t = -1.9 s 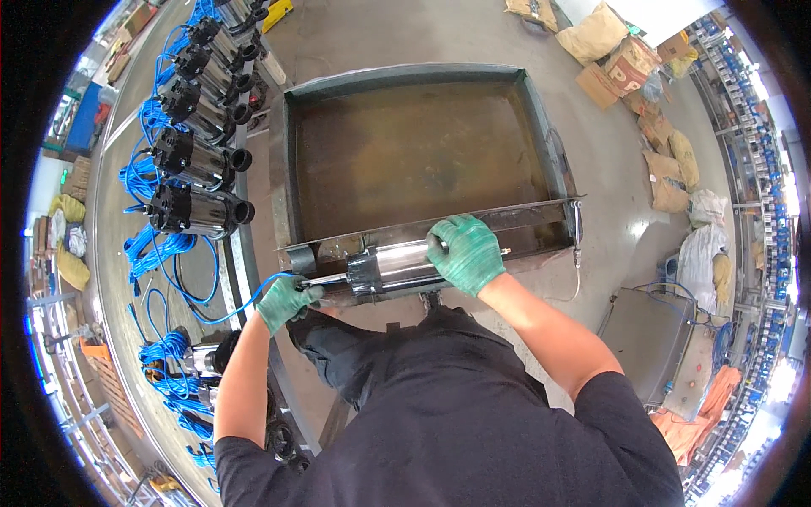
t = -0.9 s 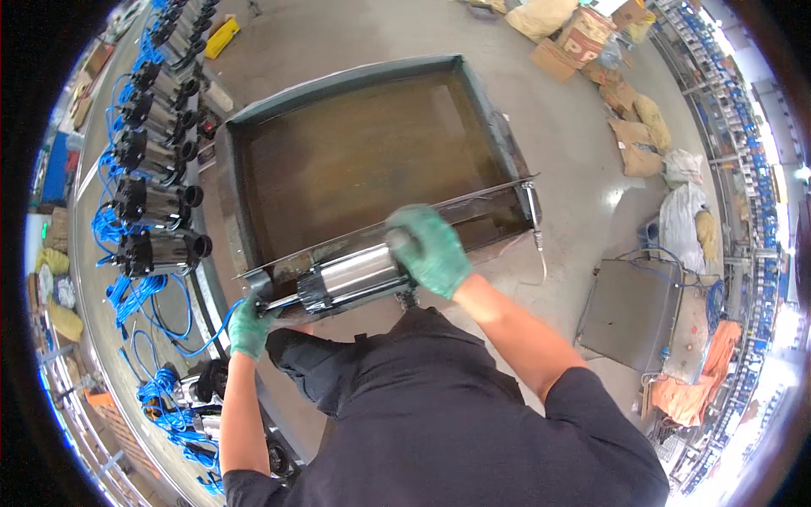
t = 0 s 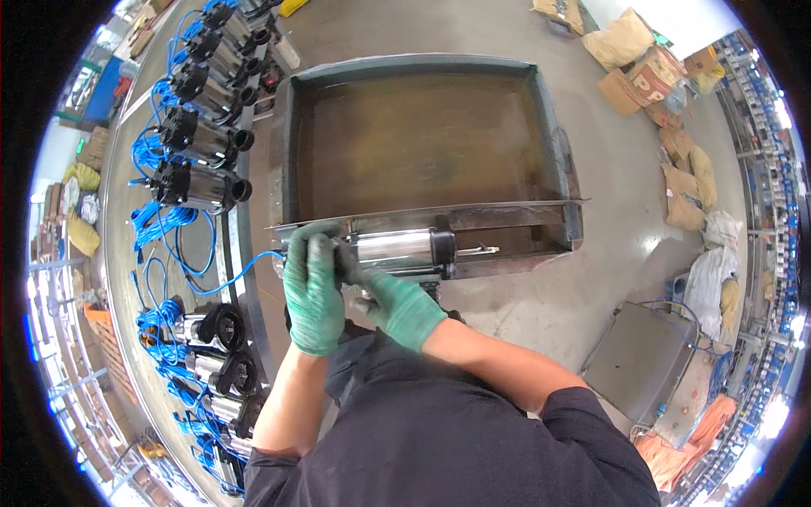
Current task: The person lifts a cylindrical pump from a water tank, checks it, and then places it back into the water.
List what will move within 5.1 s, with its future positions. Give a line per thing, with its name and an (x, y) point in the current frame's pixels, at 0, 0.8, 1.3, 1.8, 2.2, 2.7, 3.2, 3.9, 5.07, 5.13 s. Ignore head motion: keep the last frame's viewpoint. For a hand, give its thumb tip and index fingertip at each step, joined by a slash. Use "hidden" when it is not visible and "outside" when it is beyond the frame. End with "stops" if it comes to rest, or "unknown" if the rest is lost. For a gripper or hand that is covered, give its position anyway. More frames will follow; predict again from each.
steel and black cylindrical pump with blue cable: (395, 248) (377, 253) (379, 252) (382, 255) (390, 254) (390, 254) (390, 254) (447, 172) (400, 168) (401, 167)
air hose with metal nozzle: hidden (292, 326) (290, 328) (285, 324) (376, 274) (581, 261) (572, 251) stops
left hand: (312, 239)/(330, 231) (275, 253)/(284, 268) (281, 253)/(285, 268) (275, 251)/(282, 266) (297, 192)/(324, 199) (237, 233)/(239, 223) (257, 267)/(261, 249) (264, 238)/(264, 231) (309, 201)/(307, 203) (306, 199)/(303, 197)
right hand: (352, 306)/(353, 279) (417, 240)/(418, 235) (419, 241)/(419, 237) (415, 242)/(419, 239) (390, 295)/(395, 268) (576, 268)/(584, 267) (498, 236)/(504, 214) (498, 158)/(502, 154) (429, 169)/(431, 160) (421, 182)/(423, 175)

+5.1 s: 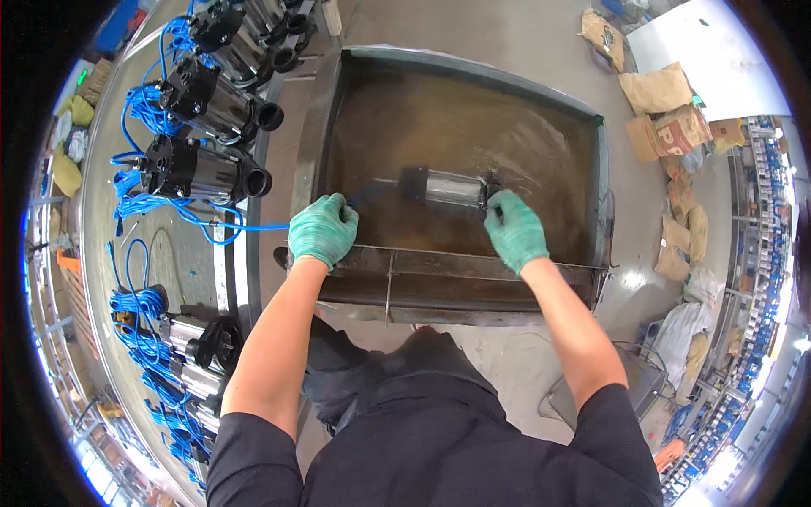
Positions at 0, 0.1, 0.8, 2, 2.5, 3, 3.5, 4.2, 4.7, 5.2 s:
smartphone: hidden hidden hidden hidden hidden hidden hidden hidden (332, 442) (311, 436)
left hand: (346, 208)/(341, 207) (344, 205)/(339, 201) (401, 350)/(424, 328) (424, 418)/(443, 375) (420, 400)/(429, 381) (341, 453)/(342, 457) (362, 410)/(359, 397) (333, 462)/(324, 447) (340, 445)/(328, 437) (288, 449)/(307, 413)
right hand: (492, 208)/(496, 197) (485, 224)/(489, 216) (433, 342)/(439, 336) (450, 390)/(447, 372) (463, 370)/(446, 368) (466, 374)/(471, 383) (462, 360)/(469, 370) (475, 361)/(477, 374) (465, 353)/(467, 366) (489, 314)/(483, 334)

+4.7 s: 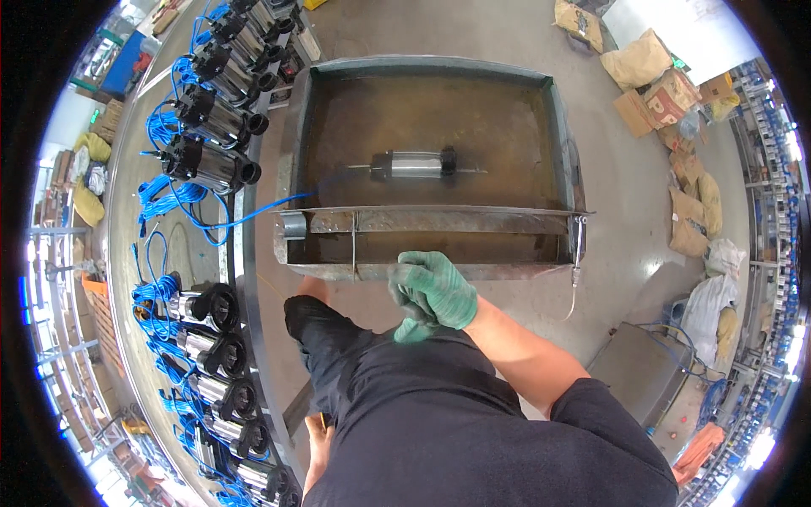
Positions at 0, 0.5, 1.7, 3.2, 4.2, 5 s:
smartphone: (324, 421) (281, 383) (294, 300) (317, 301) stops
left hand: (332, 425)/(321, 416) (256, 389)/(281, 364) (284, 320)/(288, 282) (313, 315)/(303, 283) (319, 316)/(306, 285) (318, 318)/(307, 288)
right hand: (394, 270)/(404, 289) (417, 235)/(419, 260) (421, 224)/(423, 253) (426, 229)/(426, 260) (435, 229)/(434, 260) (432, 236)/(431, 252)

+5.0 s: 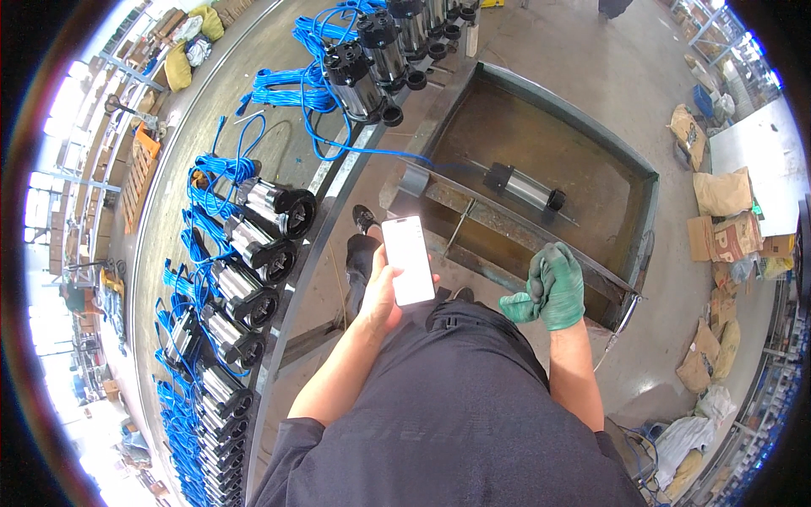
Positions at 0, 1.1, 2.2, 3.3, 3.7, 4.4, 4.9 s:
smartphone: (408, 260) (431, 245) (428, 246) (430, 248) (432, 247) (435, 261) (423, 247)
left hand: (403, 269)/(401, 240) (401, 228)/(430, 220) (394, 231)/(422, 219) (395, 232)/(420, 220) (418, 252)/(424, 220) (449, 320)/(420, 239) (435, 304)/(410, 228)
right hand: (547, 247)/(539, 260) (440, 290)/(434, 272) (449, 270)/(446, 254) (463, 260)/(461, 243) (488, 258)/(485, 244) (534, 273)/(531, 260) (542, 271)/(539, 260)

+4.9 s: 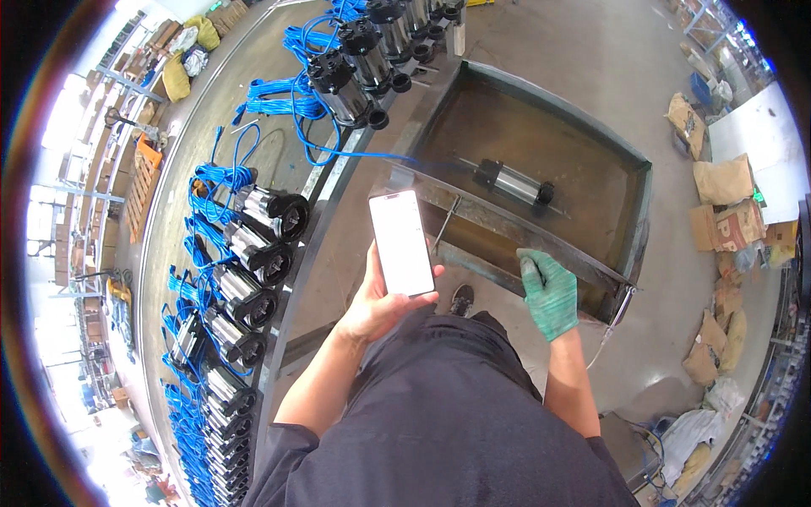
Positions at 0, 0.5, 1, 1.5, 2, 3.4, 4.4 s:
smartphone: (402, 243) (364, 224) (343, 224) (314, 334) hidden hidden hidden
left hand: (413, 298)/(391, 226) (375, 271)/(361, 209) (310, 217)/(362, 213) (309, 350)/(321, 329) (327, 319)/(333, 315) (360, 215)/(366, 221) (376, 216)/(383, 199)
right hand: (524, 264)/(522, 253) (495, 246)/(493, 238) (480, 233)/(481, 224) (504, 237)/(506, 231) (510, 213)/(498, 208) (375, 265)/(375, 260) (367, 230)/(381, 223)

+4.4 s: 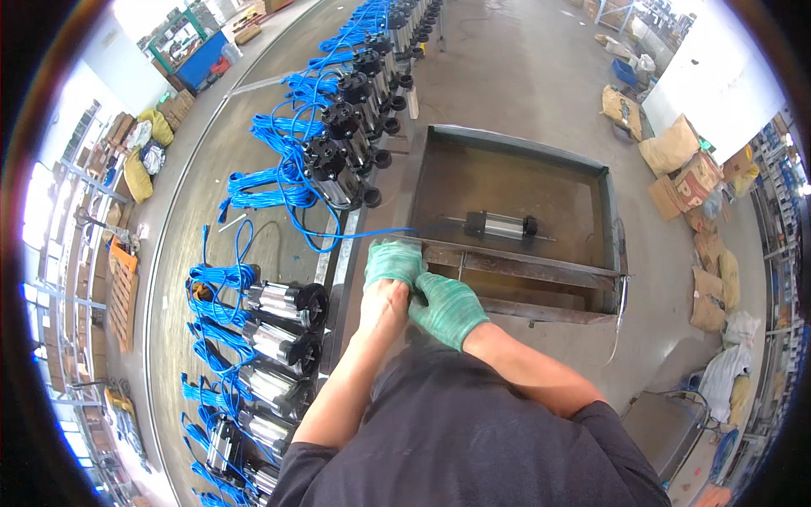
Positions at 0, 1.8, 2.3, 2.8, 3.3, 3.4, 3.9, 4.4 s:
left hand: (408, 287)/(409, 271) (374, 221)/(370, 218) (421, 223)/(407, 217) (430, 217)/(417, 226) (426, 219)/(415, 230) (426, 219)/(416, 230) (432, 220)/(422, 232) (435, 221)/(427, 232)
right hand: (408, 300)/(416, 292) (469, 313)/(472, 302) (534, 285)/(536, 285) (548, 239)/(554, 250) (545, 242)/(550, 252) (545, 243)/(550, 253) (540, 234)/(549, 235) (528, 229)/(537, 222)

